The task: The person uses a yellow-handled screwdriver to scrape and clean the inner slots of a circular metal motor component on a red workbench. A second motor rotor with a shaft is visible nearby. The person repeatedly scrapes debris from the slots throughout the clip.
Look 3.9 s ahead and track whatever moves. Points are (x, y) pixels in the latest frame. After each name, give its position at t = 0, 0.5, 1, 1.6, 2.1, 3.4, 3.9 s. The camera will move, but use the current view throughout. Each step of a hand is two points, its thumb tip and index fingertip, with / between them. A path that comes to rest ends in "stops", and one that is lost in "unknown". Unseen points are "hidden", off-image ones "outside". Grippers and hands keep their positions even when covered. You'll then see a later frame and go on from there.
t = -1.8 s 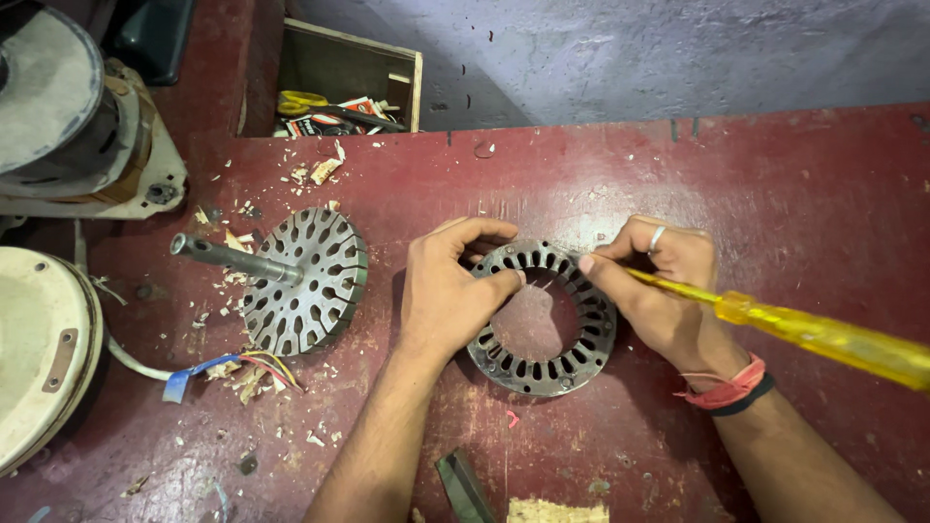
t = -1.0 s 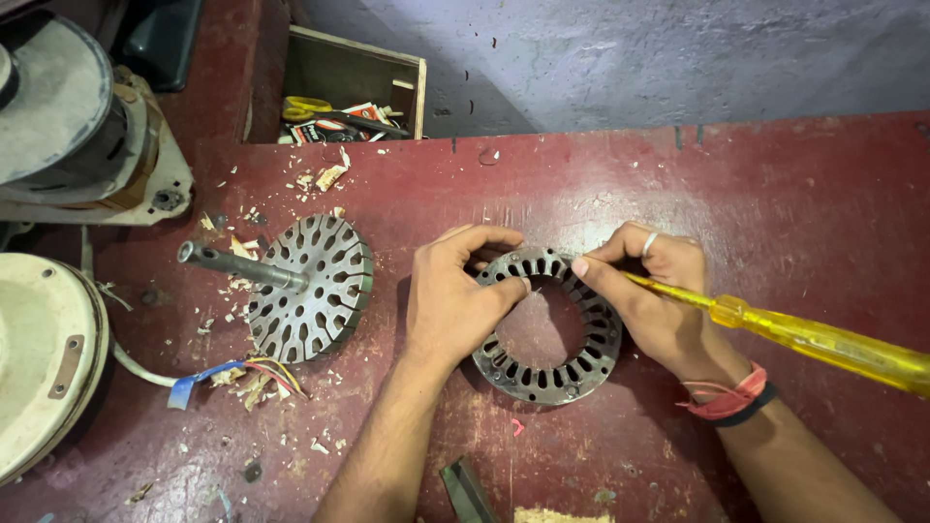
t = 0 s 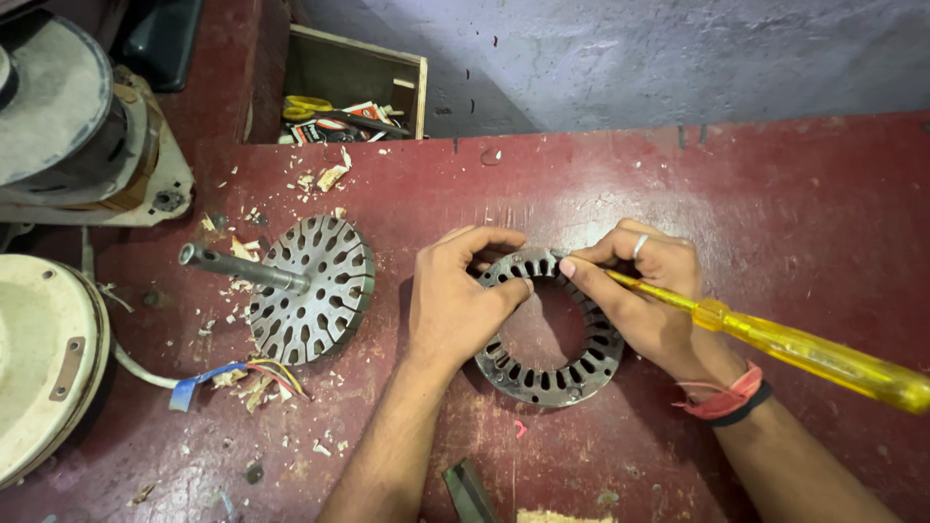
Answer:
yellow-handled screwdriver: (738, 325) (775, 315) (782, 314) (773, 318) (759, 322) (774, 313) (775, 307)
right hand: (576, 268)/(589, 272) (591, 264)/(603, 273) (596, 264)/(608, 275) (588, 265)/(600, 273) (583, 262)/(594, 269) (599, 268)/(602, 257) (601, 273)/(608, 273)

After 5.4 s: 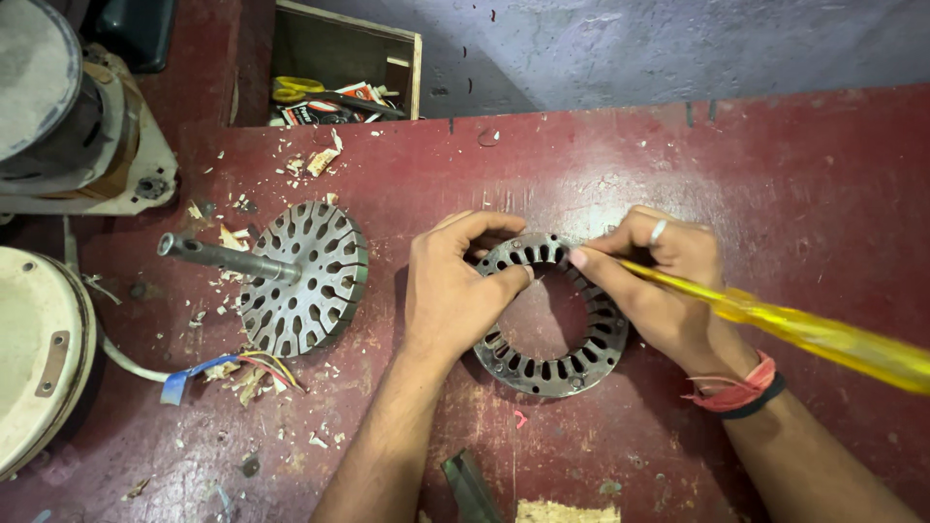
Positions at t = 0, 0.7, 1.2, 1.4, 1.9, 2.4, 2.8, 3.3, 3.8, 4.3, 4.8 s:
yellow-handled screwdriver: (760, 314) (769, 307) (780, 290) (789, 264) (761, 134) (748, 132) (745, 132) (723, 116) stops
left hand: (518, 272)/(516, 227) (519, 275)/(517, 228) (518, 272)/(517, 226) (518, 272)/(518, 226) (518, 273)/(518, 227) (519, 271)/(519, 225) (520, 272)/(519, 226) (514, 248)/(518, 219) (489, 219)/(521, 220) (478, 212)/(512, 216) (480, 211)/(512, 219)
right hand: (582, 255)/(596, 260) (585, 253)/(598, 259) (609, 229)/(614, 207) (615, 220)/(609, 202) (604, 220)/(596, 224) (597, 224)/(600, 212) (594, 218)/(594, 221) (588, 222)/(593, 220) (586, 225)/(591, 225) stops

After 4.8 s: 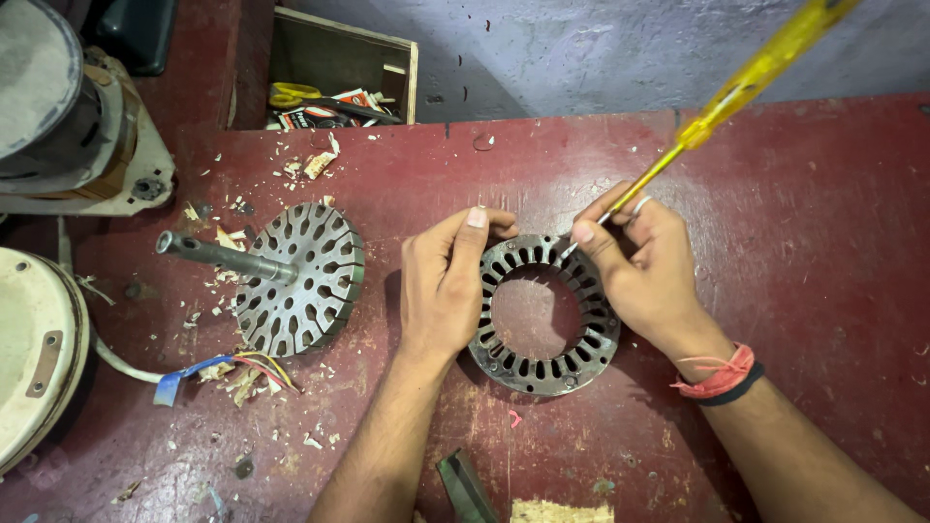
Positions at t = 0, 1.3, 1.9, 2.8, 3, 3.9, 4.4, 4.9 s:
yellow-handled screwdriver: (708, 119) (708, 122) (710, 131) (758, 96) (720, 131) (677, 134) (680, 133) (687, 130)
left hand: (477, 210)/(507, 219) (489, 212)/(510, 217) (497, 214)/(511, 219) (521, 200)/(528, 201) (513, 225)/(522, 224) (509, 226)/(515, 226) (510, 228)/(513, 227) (515, 232)/(518, 231)
right hand: (574, 229)/(579, 229) (576, 231)/(580, 233) (578, 230)/(580, 230) (598, 209)/(604, 212) (590, 226)/(594, 232) (569, 232)/(575, 238) (572, 228)/(579, 232) (578, 233)/(585, 235)

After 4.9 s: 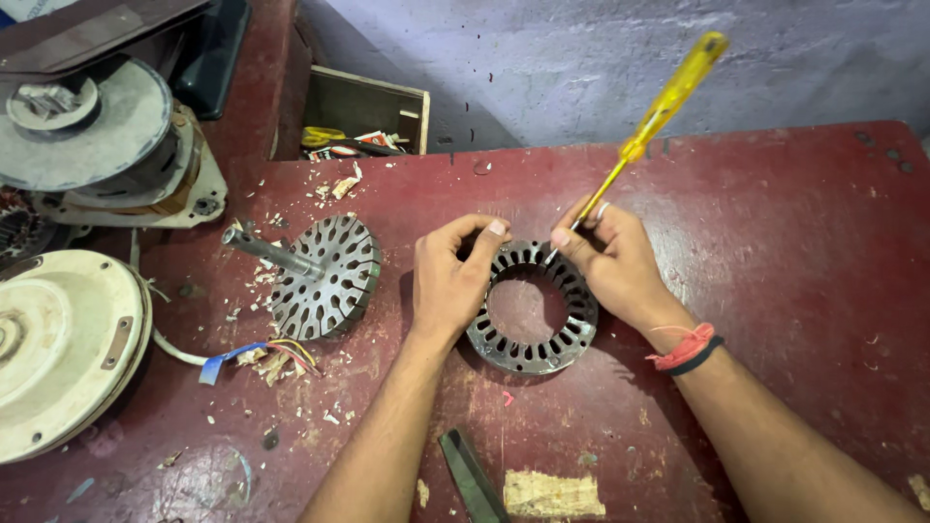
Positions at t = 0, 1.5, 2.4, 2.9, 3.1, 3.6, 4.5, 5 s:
yellow-handled screwdriver: (641, 138) (647, 141) (635, 145) (644, 140) (653, 139) (656, 138) (673, 140) (671, 135)

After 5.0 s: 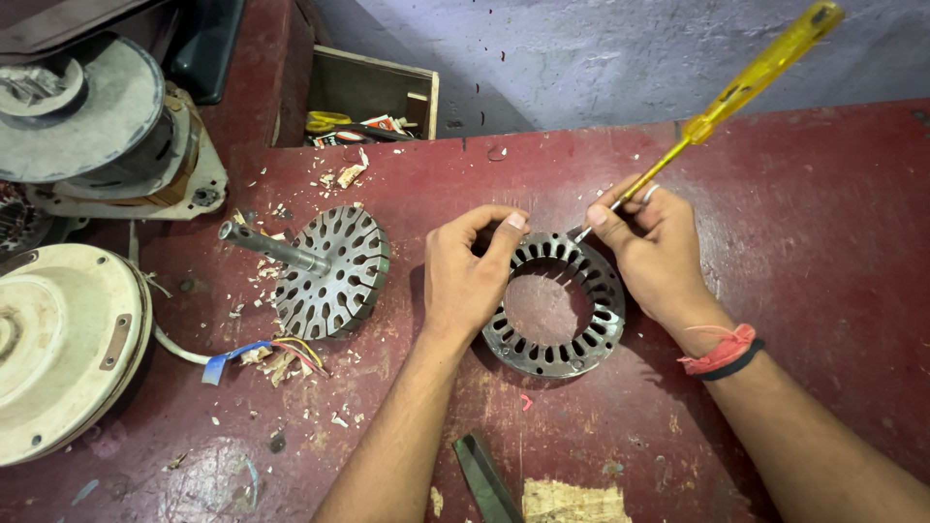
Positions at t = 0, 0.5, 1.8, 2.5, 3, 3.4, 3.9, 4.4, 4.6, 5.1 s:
yellow-handled screwdriver: (711, 118) (772, 135) (696, 131) (749, 186) (745, 286) (743, 248) (774, 252) (771, 265) (759, 275) (774, 275)
right hand: (584, 220)/(588, 221) (612, 197)/(619, 198) (584, 217)/(588, 222) (604, 223)/(594, 226) (614, 247)/(605, 243) (624, 226)/(619, 239) (648, 203)/(634, 240) (627, 230)/(624, 251) (623, 232)/(622, 253) (623, 231)/(632, 260)

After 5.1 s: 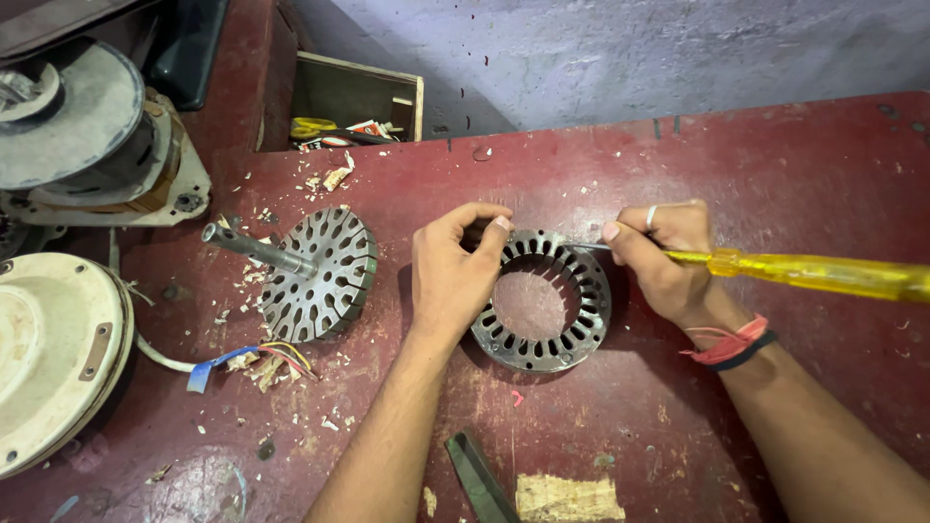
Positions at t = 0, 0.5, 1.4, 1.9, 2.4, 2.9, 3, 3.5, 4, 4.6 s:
yellow-handled screwdriver: (748, 264) (724, 272) (737, 275) (711, 274) (747, 272) (735, 274) (750, 273) (736, 280) (750, 266) (737, 216)
right hand: (604, 227)/(615, 256) (596, 229)/(615, 255) (594, 230)/(620, 260) (590, 229)/(615, 257) (605, 229)/(630, 258) (605, 228)/(631, 257) (607, 227)/(636, 255) (606, 229)/(633, 251) (608, 228)/(631, 251) (614, 199)/(610, 188)

